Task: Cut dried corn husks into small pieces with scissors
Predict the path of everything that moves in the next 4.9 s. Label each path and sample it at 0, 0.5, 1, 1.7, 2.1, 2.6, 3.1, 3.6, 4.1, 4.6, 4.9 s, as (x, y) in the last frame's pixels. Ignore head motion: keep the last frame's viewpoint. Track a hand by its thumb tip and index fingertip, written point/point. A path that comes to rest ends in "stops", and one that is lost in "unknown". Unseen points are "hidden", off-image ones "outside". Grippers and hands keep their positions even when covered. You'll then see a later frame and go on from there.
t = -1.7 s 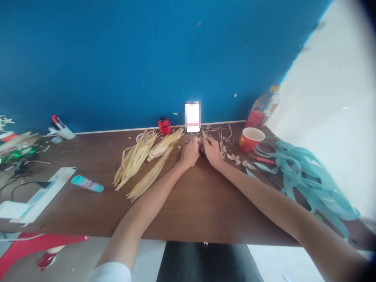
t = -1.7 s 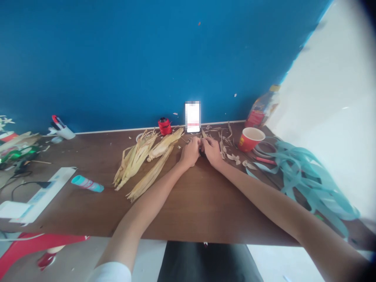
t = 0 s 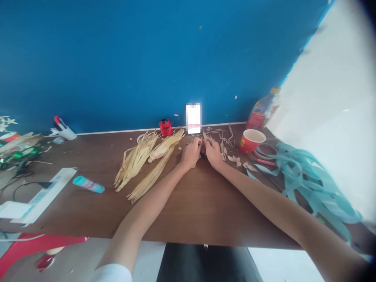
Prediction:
small dried corn husk piece: (202, 140) (202, 141) (203, 141) (202, 141) (202, 141) (200, 141) (199, 141) (198, 141) (192, 137) (186, 134) (191, 141)
left hand: (200, 146)/(202, 144) (201, 145)/(201, 145) (201, 146)/(201, 145) (202, 146)/(202, 145) (201, 145)/(201, 144) (198, 146)/(199, 145) (197, 146)/(199, 146) (195, 147)/(201, 140) (191, 140)/(190, 134) (173, 130)/(183, 129) (179, 135)/(190, 135)
right hand: (205, 141)/(203, 147) (205, 140)/(202, 145) (205, 141)/(203, 145) (205, 141)/(203, 147) (203, 141)/(203, 149) (202, 143)/(200, 145) (201, 144)/(199, 145) (197, 145)/(198, 144) (201, 143)/(200, 144) (186, 175)/(183, 178) (181, 182)/(181, 187)

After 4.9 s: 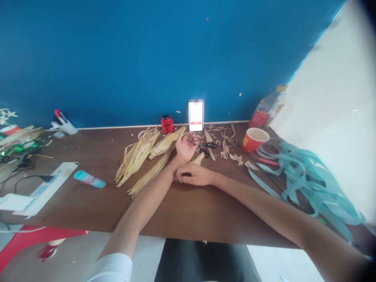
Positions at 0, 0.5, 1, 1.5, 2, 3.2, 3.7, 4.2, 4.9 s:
wide strip of dried corn husk: (199, 158) (199, 158) (199, 158) (199, 158) (199, 158) (199, 158) (190, 165) (193, 155) (191, 144)
small dried corn husk piece: (193, 139) (188, 138) (200, 139) (201, 139) (203, 139) hidden hidden hidden hidden
left hand: (181, 132)/(192, 133) (175, 130)/(187, 133) (200, 140)/(200, 137) (200, 138)/(200, 139) (201, 138)/(200, 140) (197, 162)/(195, 156) (197, 155)/(194, 152) (200, 146)/(194, 141) (193, 136)/(189, 139)
right hand: (182, 179)/(182, 184) (189, 157)/(188, 160) (200, 142)/(201, 141) (202, 144)/(204, 137) (203, 142)/(205, 137) (211, 148)/(208, 144) (211, 147)/(206, 141) (208, 141)/(205, 134) (203, 142)/(203, 131)

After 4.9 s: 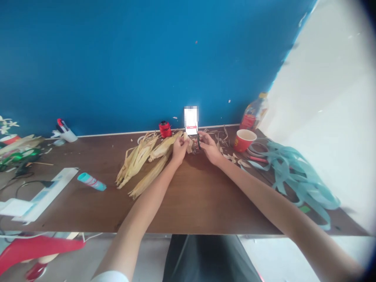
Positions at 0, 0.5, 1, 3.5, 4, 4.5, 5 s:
right hand: (198, 143)/(198, 133) (194, 147)/(194, 142) (193, 149)/(193, 143) unknown

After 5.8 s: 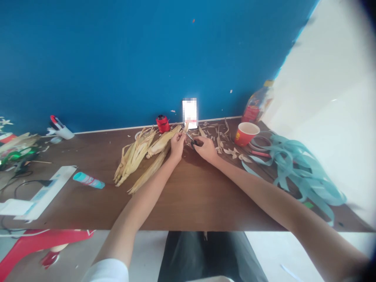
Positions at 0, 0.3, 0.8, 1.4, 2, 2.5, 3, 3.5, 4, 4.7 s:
black-handled scissors: (194, 141) (194, 141) (202, 132) (203, 133) (207, 132) (204, 133) (202, 134) (197, 136) (201, 134) (202, 134)
wide strip of dried corn husk: (186, 128) (187, 127) (196, 137) (197, 138) (196, 135) (196, 138) stops
left hand: (186, 133)/(184, 138) (186, 135)/(184, 138) (187, 135)/(183, 131) (198, 146)/(200, 144) (194, 138)/(192, 137) (195, 144)/(197, 137) (196, 138)/(196, 140) (193, 135)/(193, 132) (196, 138)/(195, 137) (194, 139)/(192, 139)
right hand: (193, 145)/(191, 142) (192, 145)/(191, 143) (201, 137)/(201, 133) (202, 137)/(202, 132) (203, 135)/(207, 129) (202, 137)/(204, 131) (200, 138)/(202, 132) (196, 141)/(198, 131) (201, 139)/(202, 131) (202, 139)/(204, 131)

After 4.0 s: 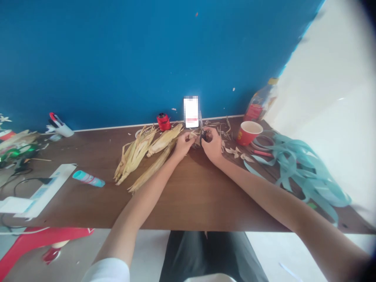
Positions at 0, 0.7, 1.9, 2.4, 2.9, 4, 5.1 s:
black-handled scissors: (203, 133) (204, 133) (199, 136) (199, 137) hidden (195, 141) (198, 137)
wide strip of dried corn husk: (193, 137) (195, 137) (187, 130) (188, 132) (188, 129) (187, 130) (185, 133)
left hand: (197, 137)/(196, 135) (196, 138)/(193, 138) (182, 130)/(182, 128) (185, 132)/(182, 129) (187, 133)/(182, 127) (187, 135)/(183, 128) (187, 133)/(184, 130)
right hand: (202, 138)/(204, 130) (204, 138)/(205, 130) (198, 141)/(198, 138) (199, 141)/(198, 139) unknown

